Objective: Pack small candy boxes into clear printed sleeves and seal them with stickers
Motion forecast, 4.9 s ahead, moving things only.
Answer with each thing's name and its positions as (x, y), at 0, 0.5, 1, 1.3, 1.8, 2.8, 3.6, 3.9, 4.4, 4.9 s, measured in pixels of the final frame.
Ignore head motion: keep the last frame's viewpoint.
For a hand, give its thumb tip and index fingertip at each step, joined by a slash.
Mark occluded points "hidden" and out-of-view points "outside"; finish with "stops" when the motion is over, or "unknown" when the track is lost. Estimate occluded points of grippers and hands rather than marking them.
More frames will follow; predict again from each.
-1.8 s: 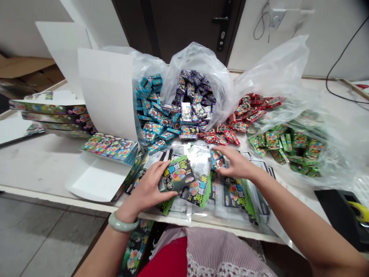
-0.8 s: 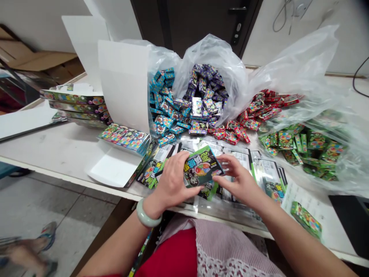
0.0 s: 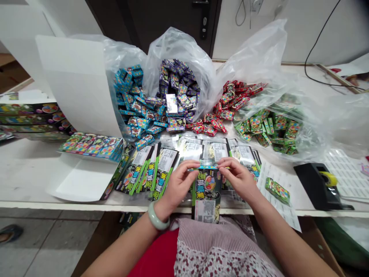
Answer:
clear sleeve with black and green printed card: (208, 194) (209, 195) (207, 195) (207, 197) (207, 195) (216, 189) (213, 194) (213, 193) (213, 192) (64, 142)
left hand: (198, 173)/(201, 168) (205, 167)/(204, 167) (204, 170)/(202, 172) (204, 173)/(205, 176) (202, 175)/(203, 163) (206, 170)/(209, 167) (212, 170)/(215, 171) (214, 170)/(214, 168) (218, 182)/(213, 169) (59, 154)/(60, 140)
right hand: (220, 169)/(218, 169) (215, 169)/(217, 167) (214, 171)/(216, 175) (218, 178)/(217, 178) (220, 175)/(218, 174) (289, 176)/(286, 173) (216, 165)/(219, 168) (215, 165)/(219, 168) (214, 168)/(215, 166) (223, 160)/(219, 159)

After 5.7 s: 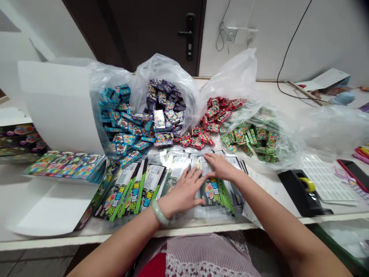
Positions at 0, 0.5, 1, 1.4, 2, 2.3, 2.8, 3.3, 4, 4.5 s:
clear sleeve with black and green printed card: (210, 183) (207, 182) (206, 172) (188, 162) (200, 201) (202, 201) (200, 213) (199, 214) (200, 213) (206, 209)
left hand: (206, 203)/(211, 176) (203, 188)/(196, 163) (196, 179)/(201, 163) (178, 159)/(183, 150) (188, 174)/(182, 156) (193, 178)/(186, 157) (193, 178)/(194, 173) (197, 182)/(196, 182) (193, 188)/(195, 187) (196, 181)/(195, 179)
right hand: (206, 176)/(203, 156) (206, 159)/(211, 159) (211, 171)/(208, 176) (210, 158)/(210, 140) (204, 195)/(202, 180) (212, 187)/(215, 166) (216, 182)/(213, 174) (208, 183)/(209, 185) (210, 192)/(207, 190) (273, 179)/(269, 176)

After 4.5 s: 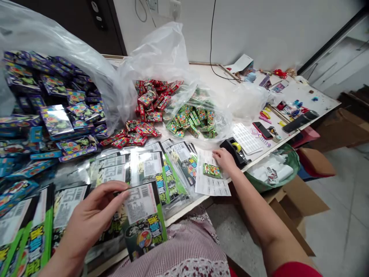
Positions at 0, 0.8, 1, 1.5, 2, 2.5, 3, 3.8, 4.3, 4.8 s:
clear sleeve with black and green printed card: (143, 221) (131, 233) (132, 232) (134, 231) (112, 207) (96, 191) (108, 181) (112, 194) (105, 199) (100, 242)
small green candy box: hidden hidden hidden hidden hidden (189, 138) (163, 161) (151, 179) (150, 173) (148, 178)
left hand: (127, 193)/(126, 191) (131, 197)/(131, 198) (125, 199)/(127, 201) (132, 200)/(128, 196) unknown
right hand: (216, 155)/(213, 153) (138, 192)/(143, 193) (131, 191)/(136, 191) (131, 197)/(136, 193) (189, 134)/(190, 128) (192, 140)/(189, 134) (166, 164)/(167, 156) (162, 191)/(137, 170) (156, 189)/(135, 161) (161, 192)/(133, 175)

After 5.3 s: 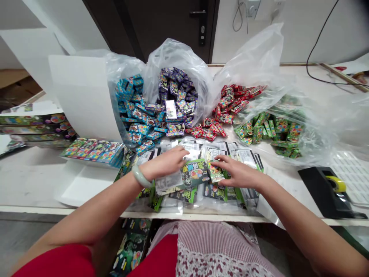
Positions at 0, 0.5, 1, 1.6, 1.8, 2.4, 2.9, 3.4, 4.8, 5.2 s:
clear sleeve with black and green printed card: (183, 176) (185, 174) (191, 173) (180, 165) (175, 164) (176, 165) (181, 172) (182, 176) (153, 165) (161, 169)
small red candy box: hidden hidden hidden (218, 130) (226, 128) (225, 158) (221, 168) (208, 173) hidden hidden
small purple candy box: hidden hidden hidden hidden hidden hidden hidden hidden (206, 139) (202, 157)
left hand: (188, 166)/(193, 160) (187, 186)/(192, 158) (190, 190)/(192, 159) (181, 177)/(178, 150) (178, 175)/(173, 150) (178, 178)/(173, 151) (178, 187)/(178, 158) (182, 193)/(184, 161) (157, 178)/(148, 153) (163, 181)/(157, 155)
right hand: (220, 184)/(209, 165) (220, 181)/(210, 162) (211, 190)/(205, 155) (218, 134)/(219, 126) (227, 128)/(225, 127) (220, 161)/(220, 150) (222, 179)/(217, 157) (212, 185)/(196, 165) (202, 145)/(201, 141) (208, 166)/(203, 148)

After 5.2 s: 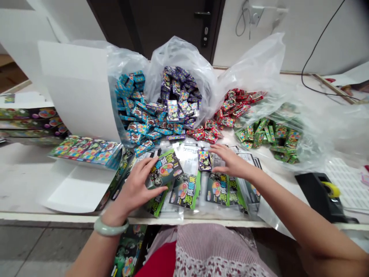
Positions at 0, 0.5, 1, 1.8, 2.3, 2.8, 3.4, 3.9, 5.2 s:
clear sleeve with black and green printed card: (163, 172) (173, 177) (175, 178) (178, 179) (172, 175) (140, 186) (160, 176) (176, 174) (211, 198)
small purple candy box: (205, 160) (206, 170) (200, 170) (203, 174) hidden hidden hidden hidden hidden
small blue candy box: hidden hidden hidden hidden hidden (148, 137) (210, 157) (211, 164) hidden
left hand: (165, 185)/(159, 157) (173, 193)/(172, 161) (176, 196)/(176, 163) (178, 197)/(177, 163) (173, 194)/(166, 160) (146, 204)/(133, 170) (161, 190)/(156, 161) (175, 190)/(176, 160) (202, 185)/(194, 162)
right hand: (210, 169)/(206, 150) (211, 182)/(197, 160) (207, 178)/(192, 158) (208, 185)/(194, 165) (192, 180)/(181, 166) (150, 139)/(146, 137) (216, 163)/(209, 161) (213, 174)/(213, 154) (225, 175)/(235, 160)

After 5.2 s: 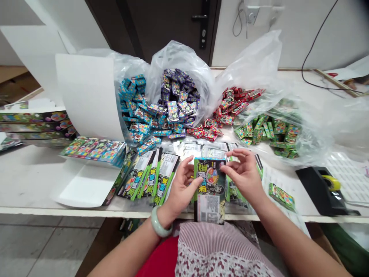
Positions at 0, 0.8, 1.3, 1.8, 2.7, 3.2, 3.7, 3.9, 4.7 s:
clear sleeve with black and green printed card: (210, 190) (212, 201) (213, 202) (216, 199) (218, 194) (222, 197) (214, 201) (215, 201) (67, 147)
left hand: (201, 179)/(193, 157) (205, 173)/(207, 170) (209, 173)/(208, 177) (206, 177)/(208, 176) (209, 170)/(208, 167) (215, 173)/(215, 171) (214, 174)/(214, 174) (218, 176)/(213, 173) (61, 160)/(71, 147)
right hand: (223, 168)/(232, 154) (224, 176)/(223, 172) (221, 174)/(224, 178) (225, 179)/(222, 178) (282, 176)/(276, 171) (274, 168)/(274, 170) (218, 170)/(219, 172) (216, 170)/(218, 173) (201, 180)/(201, 182)

